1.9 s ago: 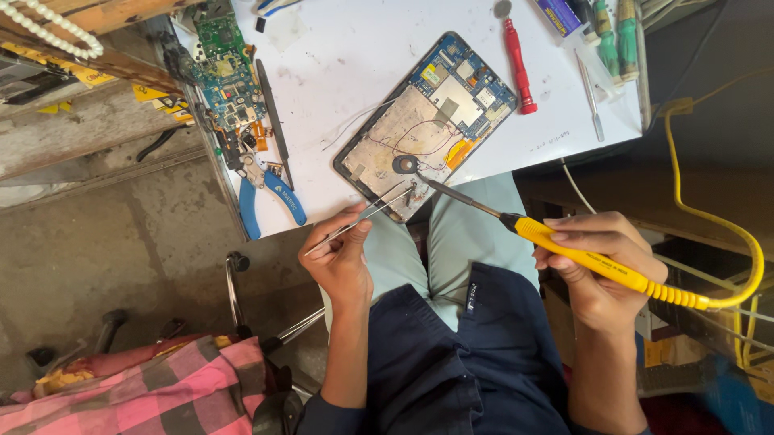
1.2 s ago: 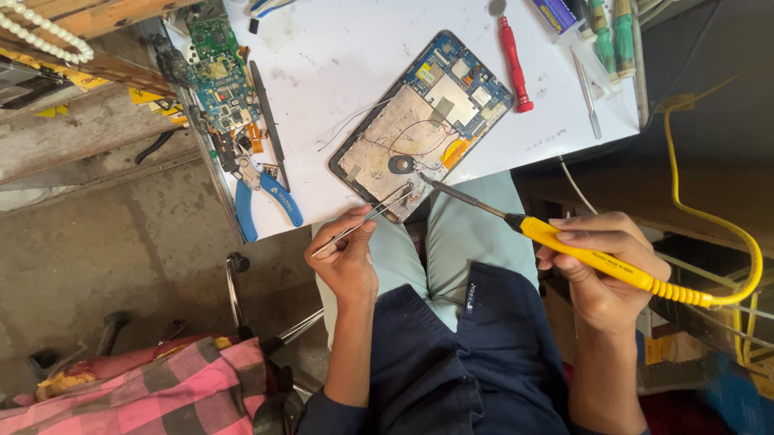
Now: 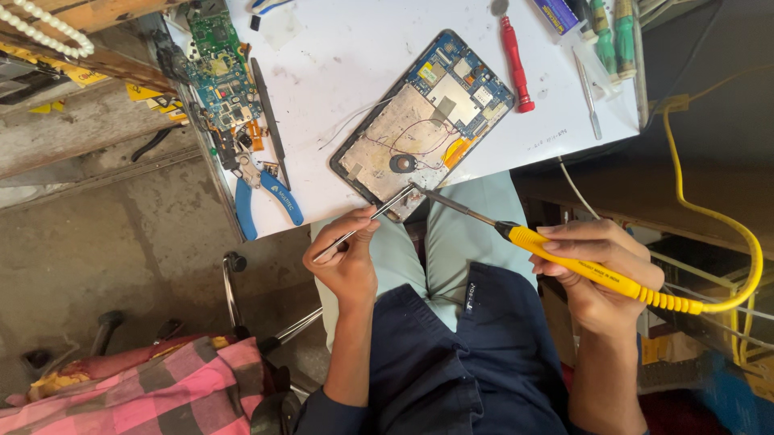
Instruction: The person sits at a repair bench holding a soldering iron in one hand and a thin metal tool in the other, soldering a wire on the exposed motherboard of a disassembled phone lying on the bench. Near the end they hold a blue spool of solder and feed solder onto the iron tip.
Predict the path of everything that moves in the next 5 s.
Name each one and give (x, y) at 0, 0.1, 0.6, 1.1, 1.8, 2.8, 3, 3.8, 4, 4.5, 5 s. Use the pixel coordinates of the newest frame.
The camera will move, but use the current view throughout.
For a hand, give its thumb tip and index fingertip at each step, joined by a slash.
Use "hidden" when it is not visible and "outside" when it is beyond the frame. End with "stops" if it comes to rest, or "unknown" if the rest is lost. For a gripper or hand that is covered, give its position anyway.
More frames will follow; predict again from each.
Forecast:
yellow soldering iron: (556, 254) (557, 254) (555, 254) (552, 259) (549, 263) stops
right hand: (541, 260)/(552, 244) (542, 260)/(551, 246) (539, 260)/(549, 246) (534, 263)/(547, 254) (534, 267)/(544, 263) stops

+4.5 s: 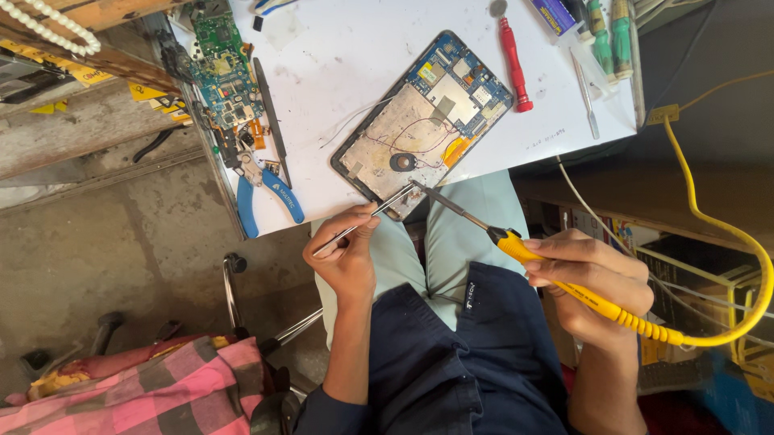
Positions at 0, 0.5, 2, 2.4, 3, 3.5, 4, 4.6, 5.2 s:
metal tweezers: (363, 220) (362, 220) (362, 219) (362, 219) (362, 219) (362, 220) (363, 219) (367, 224) (383, 233)
left hand: (376, 217)/(365, 216) (377, 216)/(364, 217) (375, 216)/(364, 215) (375, 216)/(363, 216) (375, 215)/(364, 214) (375, 216)/(364, 215) (375, 216)/(364, 215) (379, 218)/(370, 220) (387, 226)/(390, 226)

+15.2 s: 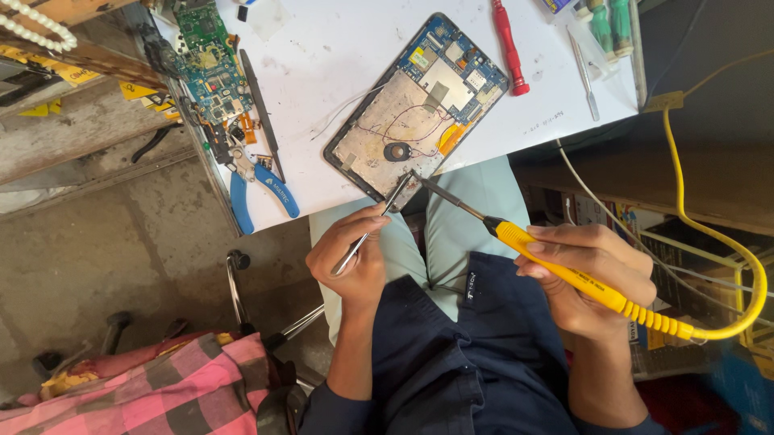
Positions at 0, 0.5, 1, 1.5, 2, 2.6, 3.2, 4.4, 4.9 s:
yellow soldering iron: (544, 251) (546, 254) (546, 249) (547, 251) (537, 252) (541, 253) (540, 256) (553, 250) (572, 242)
metal tweezers: (371, 224) (370, 223) (368, 222) (359, 216) (362, 217) (363, 217) (362, 219) (362, 219) (349, 214)
right hand: (523, 254)/(536, 243) (526, 257)/(539, 246) (528, 250)/(539, 240) (528, 252)/(543, 245) (517, 253)/(531, 247) (523, 252)/(537, 247) (525, 255)/(536, 250) (535, 253)/(548, 242) (559, 251)/(568, 238)

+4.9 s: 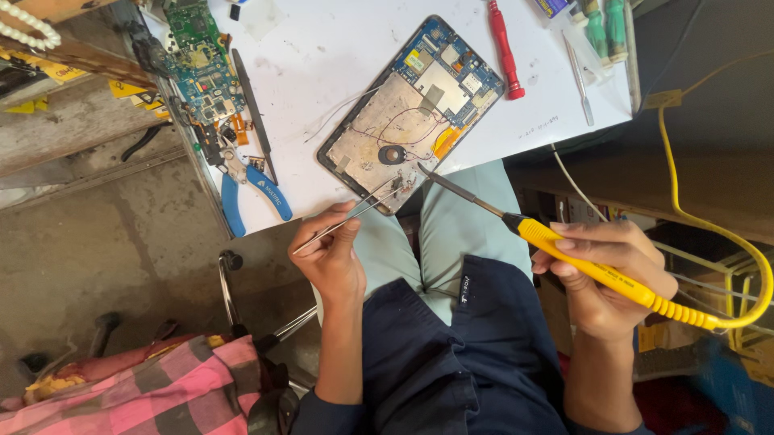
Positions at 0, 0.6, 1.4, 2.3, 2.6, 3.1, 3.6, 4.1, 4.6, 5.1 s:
yellow soldering iron: (566, 247) (564, 244) (553, 244) (546, 245) (545, 246) (547, 242) (545, 243) (544, 243) (543, 244) (540, 250)
metal tweezers: (343, 216) (353, 215) (359, 215) stops
left hand: (358, 220)/(340, 214) (368, 214)/(353, 212) (368, 208)/(364, 210) stops
right hand: (552, 256)/(562, 242) (553, 251)/(560, 236) (539, 252)/(547, 235) (531, 254)/(540, 238) (531, 255)/(539, 242) (532, 252)/(542, 238) (530, 252)/(539, 237) (528, 253)/(539, 240) (526, 254)/(537, 239) (523, 256)/(535, 250)

